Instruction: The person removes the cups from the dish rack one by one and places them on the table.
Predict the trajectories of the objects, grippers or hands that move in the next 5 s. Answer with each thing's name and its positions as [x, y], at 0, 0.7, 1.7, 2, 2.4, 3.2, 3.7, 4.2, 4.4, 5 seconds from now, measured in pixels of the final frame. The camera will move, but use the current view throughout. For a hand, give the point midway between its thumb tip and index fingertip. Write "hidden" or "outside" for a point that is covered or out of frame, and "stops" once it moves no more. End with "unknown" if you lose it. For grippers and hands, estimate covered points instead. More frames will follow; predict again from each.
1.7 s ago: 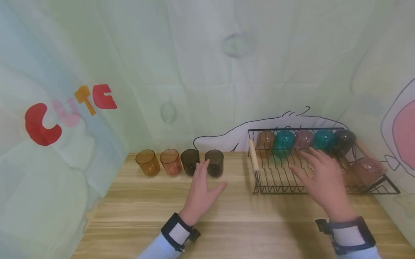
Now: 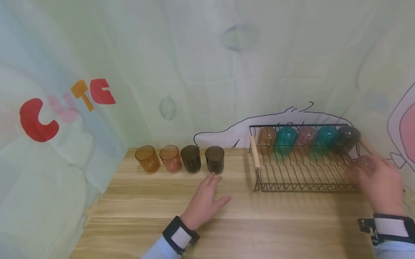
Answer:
pink glass cup: [362, 168] [324, 153] [252, 157] [243, 160] [237, 164] [225, 166] [192, 151] [147, 144] [133, 148] [119, 162]
left hand: [218, 185] [214, 177] [213, 166] [217, 165] [219, 162] [209, 157] [180, 143] [137, 139] [125, 143] [111, 156]
right hand: [348, 164] [318, 149] [258, 151] [251, 154] [244, 159] [247, 163] [268, 160] [272, 165] stops

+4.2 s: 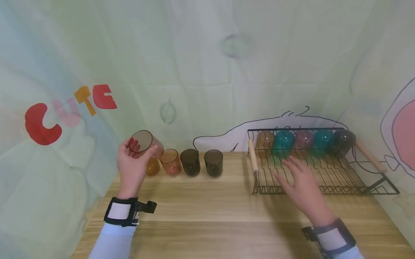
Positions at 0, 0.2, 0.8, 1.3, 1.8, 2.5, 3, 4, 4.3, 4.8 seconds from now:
pink glass cup: [147, 145] [133, 149] [120, 164] [124, 169] stops
left hand: [138, 142] [126, 146] [112, 159] [116, 163] [121, 163] [116, 162] [137, 153] [205, 182] [215, 190] [216, 192]
right hand: [269, 167] [270, 168] [271, 169] [272, 170] [273, 170] [273, 169] [276, 164] [291, 143] [290, 140] [289, 137]

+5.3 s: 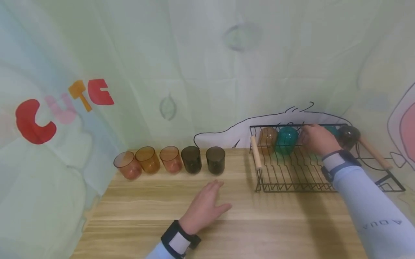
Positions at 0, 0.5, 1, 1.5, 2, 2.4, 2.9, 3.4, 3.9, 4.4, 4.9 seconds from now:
pink glass cup: [303, 137] [309, 135] [299, 135] [268, 153] [248, 165] [247, 168] [242, 167] [233, 166] [201, 160] [162, 164] [119, 174]
left hand: [220, 191] [219, 190] [218, 180] [216, 171] [216, 166] [221, 163] [221, 164] [218, 161] [189, 157] [152, 161] [110, 170]
right hand: [293, 136] [299, 136] [289, 135] [266, 153] [248, 166] [243, 169] [240, 171] [238, 172] [258, 164] [265, 163] [269, 164]

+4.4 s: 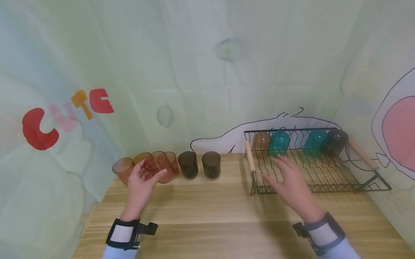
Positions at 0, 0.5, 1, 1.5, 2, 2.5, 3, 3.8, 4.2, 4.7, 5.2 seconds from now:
pink glass cup: [160, 167] [119, 177] [113, 187] stops
teal glass cup: [316, 142] [316, 142] [316, 142] [316, 142] [316, 142] [316, 142] [316, 142] [304, 140] [305, 141] [302, 130] [281, 124]
left hand: [150, 165] [109, 175] [105, 182] [107, 186] [104, 176] [157, 168] [199, 180] [210, 190] [210, 190] [208, 188] [207, 183]
right hand: [258, 165] [262, 166] [264, 165] [263, 165] [266, 163] [277, 149] [295, 140] [297, 136] [301, 138] [299, 129] [282, 126]

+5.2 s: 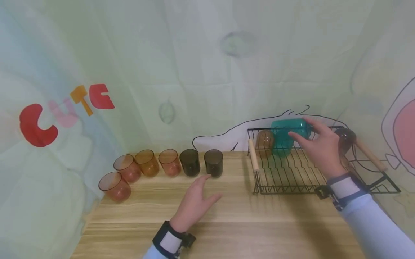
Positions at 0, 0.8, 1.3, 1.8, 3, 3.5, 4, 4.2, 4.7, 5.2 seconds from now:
teal glass cup: [290, 131] [244, 153] [232, 166] [229, 170] [197, 165] [174, 172] [150, 180] [145, 180] [140, 182] [140, 182]
left hand: [209, 182] [208, 174] [210, 168] [210, 164] [185, 161] [164, 168] [142, 175] [138, 176] [132, 176] [130, 176]
right hand: [287, 126] [245, 153] [231, 172] [227, 179] [240, 169] [248, 167] [253, 167] [253, 167] [254, 167] [259, 164]

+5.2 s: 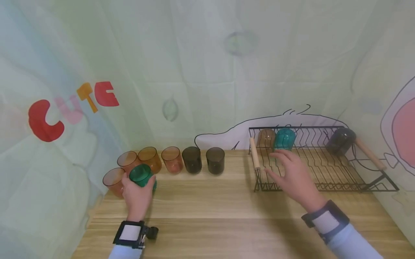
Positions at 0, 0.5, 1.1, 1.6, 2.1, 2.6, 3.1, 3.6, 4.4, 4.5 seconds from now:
dark gray glass cup: [341, 141] [341, 141] [341, 141] [334, 137] [331, 139] [331, 143] [326, 132] [291, 139] [240, 164] [236, 165]
left hand: [133, 172] [148, 161] [189, 171] [199, 177] [200, 178] [199, 179] [200, 178] [202, 178] [204, 170] [206, 169]
right hand: [260, 161] [288, 138] [317, 132] [321, 132] [318, 136] [324, 138] [321, 126] [286, 135] [239, 162] [236, 164]

